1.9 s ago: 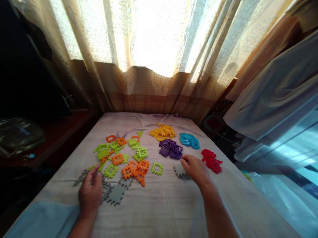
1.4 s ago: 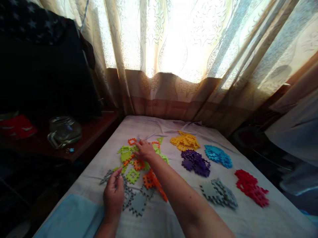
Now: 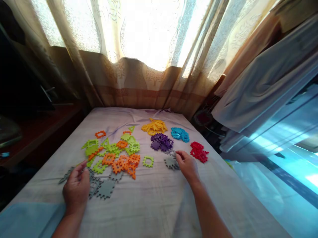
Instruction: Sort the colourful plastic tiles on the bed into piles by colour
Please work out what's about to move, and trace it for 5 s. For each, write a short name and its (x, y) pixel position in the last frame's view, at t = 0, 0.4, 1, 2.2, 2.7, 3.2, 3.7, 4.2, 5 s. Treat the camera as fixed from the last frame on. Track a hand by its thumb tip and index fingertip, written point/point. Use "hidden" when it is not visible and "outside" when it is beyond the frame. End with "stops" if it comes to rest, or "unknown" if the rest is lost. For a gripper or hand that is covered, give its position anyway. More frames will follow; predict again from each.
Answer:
grey toothed tile: (117, 176) (117, 176) (116, 179) (180, 159) hidden hidden hidden hidden hidden
solid grey square tile: (106, 188) (106, 188) (106, 188) (106, 188) (126, 195) (165, 161) (170, 162) (170, 162) hidden
grey square frame tile: (94, 186) (94, 186) (94, 186) (94, 186) (94, 186) (94, 186) (94, 186) (110, 202) (169, 160)
grey triangle tile: (66, 176) (71, 176) hidden (96, 169) stops
left hand: (86, 170)/(84, 163) (73, 177)/(71, 167) (82, 172)/(77, 165) (93, 180)/(95, 170) (90, 179)/(91, 170) (92, 178)/(92, 169) stops
right hand: (176, 155)/(173, 154) (183, 160)/(180, 157) (125, 187)/(121, 185) (188, 161)/(186, 158) (132, 201)/(131, 188) (164, 167)/(167, 159) (183, 161)/(184, 159) (107, 222)/(116, 201) (174, 160)/(171, 158)

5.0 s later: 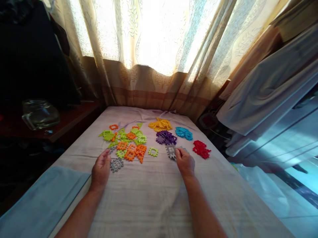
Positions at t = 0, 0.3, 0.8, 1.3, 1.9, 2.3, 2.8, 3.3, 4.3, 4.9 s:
perforated grey square tile: (117, 165) (117, 165) (116, 166) (130, 158) (181, 152) (180, 152) hidden hidden hidden hidden
grey triangle tile: (112, 150) (112, 150) (112, 150) (112, 150) (112, 150) (109, 151) (135, 150) (171, 152) hidden hidden
left hand: (109, 155)/(108, 151) (109, 155)/(108, 151) (101, 155)/(102, 151) (102, 154)/(101, 151) (110, 155)/(102, 149) (108, 155)/(105, 153) (136, 154)/(135, 151) (170, 156)/(170, 152) (145, 135)/(144, 131) (143, 135)/(142, 130)
right hand: (176, 150)/(174, 150) (179, 152)/(178, 152) (117, 171)/(121, 164) (135, 160)/(134, 162) (189, 149)/(188, 148) (194, 153)/(192, 152) (196, 153)/(192, 151) (194, 152)/(190, 150) (187, 150)/(189, 147) (172, 154)/(178, 144)

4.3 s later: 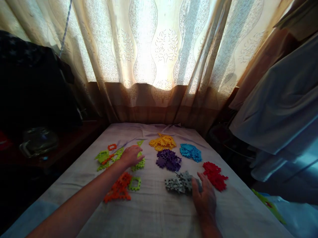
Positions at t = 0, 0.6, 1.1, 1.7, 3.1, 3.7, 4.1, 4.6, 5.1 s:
left hand: (143, 157)/(142, 152) (143, 156)/(143, 149) (178, 170)/(182, 164) (173, 169)/(176, 165) (160, 147)/(161, 148) (158, 147)/(158, 143) (157, 146)/(157, 147) (140, 167)/(141, 163) (115, 181)/(117, 172)
right hand: (193, 180)/(197, 174) (174, 183)/(181, 170) (168, 189)/(169, 178) (172, 183)/(172, 175) (174, 168)/(175, 163) (174, 168)/(175, 162) (172, 169)/(174, 161) (177, 168)/(181, 161) (177, 170)/(179, 164)

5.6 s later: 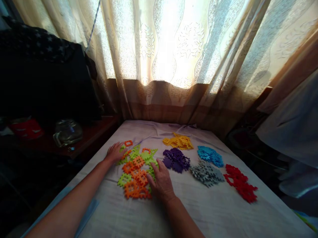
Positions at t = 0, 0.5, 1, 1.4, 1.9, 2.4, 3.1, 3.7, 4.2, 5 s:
green square frame tile: (156, 190) (156, 193) (156, 198) (155, 201) (183, 197) (181, 205) (181, 205) (181, 205) (181, 205) hidden
green toothed tile: hidden hidden hidden (156, 178) (156, 178) (154, 178) (185, 187) (190, 192) (195, 197) hidden
perforated green square tile: hidden hidden hidden hidden (127, 199) (124, 202) (124, 202) (124, 202) (125, 206) (188, 187)
orange square frame tile: (128, 143) (137, 152) (137, 163) stops
left hand: (126, 149)/(123, 144) (135, 156)/(136, 155) (132, 198)/(132, 174) (131, 202)/(130, 181) (128, 203)/(128, 188) (122, 202)/(125, 191) (125, 203)/(126, 189) (127, 213)/(131, 193) (121, 200)/(125, 190) (121, 198)/(125, 189)
right hand: (148, 175)/(151, 164) (148, 176)/(149, 167) (164, 184)/(161, 180) (158, 203)/(157, 200) (187, 196)/(186, 194) (157, 183)/(153, 175) (184, 192)/(185, 186) (184, 200)/(179, 190) (128, 215)/(128, 203) (190, 192)/(190, 182)

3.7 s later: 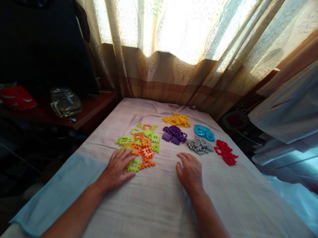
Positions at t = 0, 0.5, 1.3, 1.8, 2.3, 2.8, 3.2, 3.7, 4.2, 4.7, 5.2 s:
perforated green square tile: (134, 165) (132, 166) (185, 154) (179, 158) (172, 160) (172, 160) (172, 160) (172, 160) (172, 160) (172, 160) hidden
green triangle tile: hidden hidden (155, 148) (155, 148) (155, 148) (155, 149) (175, 144) (177, 154) (176, 154) (176, 154) hidden
solid green square tile: (127, 149) (127, 149) (127, 149) (127, 149) (127, 149) (127, 149) (127, 149) (127, 149) (133, 151) (132, 151) (170, 151)
left hand: (132, 172)/(135, 158) (127, 163)/(129, 156) (126, 162)/(128, 156) (125, 159)/(126, 155) (122, 157)/(122, 149) (122, 157)/(122, 150) (122, 157)/(123, 149) (122, 157)/(123, 149) (124, 159)/(126, 150) stops
right hand: (180, 163)/(176, 156) (133, 173)/(133, 165) (185, 158)/(185, 151) (181, 162)/(179, 156) (171, 154)/(169, 149) (156, 153)/(155, 151) (180, 144)/(177, 143) (181, 150)/(178, 151) (145, 157)/(142, 152) (132, 157)/(133, 158) (175, 146)/(173, 146)

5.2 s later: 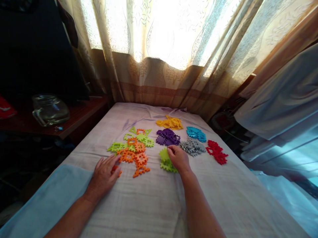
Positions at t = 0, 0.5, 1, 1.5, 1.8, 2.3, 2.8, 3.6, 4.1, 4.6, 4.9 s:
small green tile: (149, 143) (149, 143) (149, 143) (149, 143) (149, 144) (167, 143) (175, 157) hidden hidden hidden hidden
green toothed tile: hidden hidden hidden (127, 153) (127, 153) (127, 153) (127, 153) (125, 155) (139, 150) (158, 159) (166, 159)
orange triangle tile: (141, 171) (141, 171) (138, 172) (136, 179) stops
left hand: (118, 167)/(120, 157) (118, 167)/(120, 157) (120, 168)/(123, 158) (125, 173)/(129, 165) (124, 171)/(124, 170) (121, 169)/(122, 169) (119, 166)/(119, 165) (111, 158)/(112, 153) stops
right hand: (169, 149)/(167, 150) (165, 148)/(162, 148) (139, 158)/(137, 157) (147, 151)/(143, 148) (150, 147)/(150, 146) (168, 148)/(168, 148) (179, 160)/(178, 160) (129, 160)/(128, 157) (141, 154)/(141, 152) (158, 158)/(157, 158) (142, 155)/(140, 151)

